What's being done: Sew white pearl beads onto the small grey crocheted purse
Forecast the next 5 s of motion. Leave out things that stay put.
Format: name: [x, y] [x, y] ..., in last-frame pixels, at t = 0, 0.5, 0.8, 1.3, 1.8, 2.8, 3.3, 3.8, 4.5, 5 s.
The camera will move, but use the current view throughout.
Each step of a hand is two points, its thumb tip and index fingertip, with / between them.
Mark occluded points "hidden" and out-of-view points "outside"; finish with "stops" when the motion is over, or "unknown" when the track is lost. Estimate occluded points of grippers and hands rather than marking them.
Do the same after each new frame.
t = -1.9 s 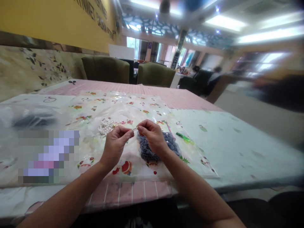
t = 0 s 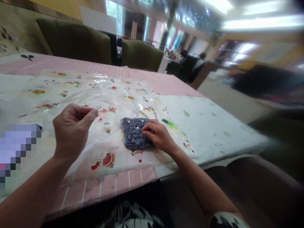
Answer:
green lighter: [168, 123] [168, 123] [168, 123] [168, 123] [168, 123] [168, 123] [168, 123] [168, 123] [173, 116] [152, 117]
small translucent glue stick: [98, 111] [99, 111] [99, 111] [95, 110] [83, 105] [46, 90] [62, 96] [103, 114] [110, 116] [109, 118]
left hand: [98, 111]/[92, 111] [99, 112]/[94, 111] [99, 112]/[94, 111] [94, 109]/[89, 107] [21, 87]/[7, 89] [42, 94]/[39, 96] [58, 97]/[51, 99] [103, 115]/[96, 113] [109, 119]/[104, 117] [109, 120]/[105, 118]
right hand: [143, 131]/[143, 134] [143, 134]/[142, 135] [143, 135]/[144, 138] [165, 119]/[169, 130] [152, 116]/[151, 116] [100, 111]/[99, 112] [127, 104]/[130, 105] [168, 116]/[170, 116] [172, 113]/[167, 117] [152, 91]/[148, 109]

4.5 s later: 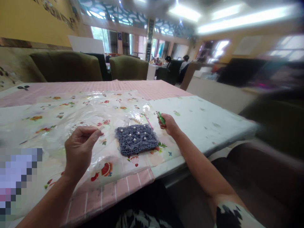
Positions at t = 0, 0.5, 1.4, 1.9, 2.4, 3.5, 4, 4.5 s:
green lighter: [161, 119] [139, 124] [98, 123] [90, 129] [93, 130] [103, 135] [103, 138] [103, 139]
small translucent glue stick: [101, 129] [101, 131] [88, 126] hidden hidden [85, 127] stops
left hand: [101, 132]/[96, 131] [101, 132]/[97, 132] [89, 128]/[85, 130] [84, 127]/[81, 129] [90, 129]/[86, 131] [86, 128]/[81, 131] stops
right hand: [160, 116]/[157, 120] [134, 102]/[135, 117] [91, 120]/[93, 130] [100, 119]/[97, 128] [92, 124]/[93, 131] [104, 119]/[99, 131] [103, 119]/[97, 133] [107, 119]/[100, 134]

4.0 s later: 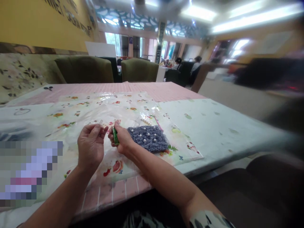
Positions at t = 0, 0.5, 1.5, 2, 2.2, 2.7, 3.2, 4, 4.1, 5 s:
green lighter: [115, 136] [115, 137] [109, 135] [111, 144] [109, 161] [128, 167] [162, 201] hidden hidden [109, 133]
small translucent glue stick: [101, 123] [101, 123] [95, 122] [100, 126] [92, 121] [92, 121] [100, 122] [95, 129] [99, 129] [99, 132]
left hand: [102, 126]/[97, 128] [101, 125]/[97, 128] [95, 123]/[91, 127] [100, 126]/[96, 129] [93, 123]/[89, 127] [91, 121]/[87, 126] [99, 121]/[94, 126] [98, 129]/[93, 131] [99, 129]/[95, 132] [98, 133]/[96, 134]
right hand: [117, 118]/[111, 131] [120, 118]/[113, 132] [108, 127]/[107, 132] [105, 150]/[111, 149] [109, 165]/[111, 165] [121, 171]/[122, 175] [158, 213]/[161, 216] [156, 170]/[157, 179] [139, 150]/[140, 161] [109, 123]/[109, 136]

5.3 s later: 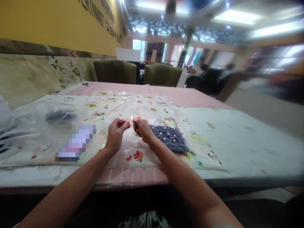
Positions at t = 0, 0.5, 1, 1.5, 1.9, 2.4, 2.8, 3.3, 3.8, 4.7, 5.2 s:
green lighter: [136, 125] [135, 125] [160, 128] [180, 130] [193, 132] stops
white pearl bead: hidden hidden hidden hidden [132, 117] [132, 114] [133, 119] [149, 116] [162, 125] hidden hidden
right hand: [135, 119]/[135, 128] [135, 119]/[136, 128] [170, 109]/[167, 115] [164, 122]/[163, 123] [134, 120]/[131, 120] [131, 114]/[132, 114] [133, 120]/[136, 121] [149, 118]/[151, 118] [164, 126]/[164, 127] [166, 124]/[164, 124] [201, 161]/[196, 159]

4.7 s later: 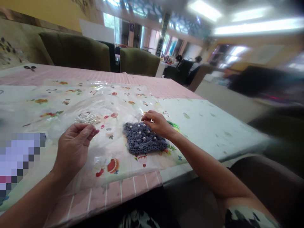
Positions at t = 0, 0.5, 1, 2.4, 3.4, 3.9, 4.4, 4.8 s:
small translucent glue stick: [95, 125] [94, 124] [96, 125] [107, 131] [53, 137] [83, 123] [79, 122] [76, 122]
left hand: [93, 127]/[88, 127] [94, 126]/[88, 126] [96, 126]/[89, 126] [105, 135]/[104, 134] [46, 137]/[42, 138] [82, 125]/[79, 127] [79, 123]/[77, 124] [76, 122]/[74, 124]
right hand: [145, 121]/[142, 122] [181, 157]/[176, 155] [185, 168]/[183, 160] [180, 224]/[179, 207] unknown

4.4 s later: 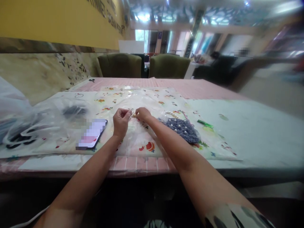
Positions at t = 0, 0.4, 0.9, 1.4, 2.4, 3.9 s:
green lighter: [204, 124] [204, 124] [204, 124] [204, 124] [182, 103] [159, 119]
small translucent glue stick: [131, 111] [129, 111] [129, 111] [135, 97] [151, 107] hidden
left hand: [131, 111]/[129, 112] [129, 111]/[127, 112] [129, 111]/[127, 111] [138, 98]/[132, 102] [152, 108]/[148, 111] [120, 116]/[119, 118]
right hand: [137, 116]/[136, 116] [140, 119]/[137, 118] [194, 131]/[194, 135] [215, 119]/[214, 121] [182, 94]/[179, 106] [161, 117]/[159, 127]

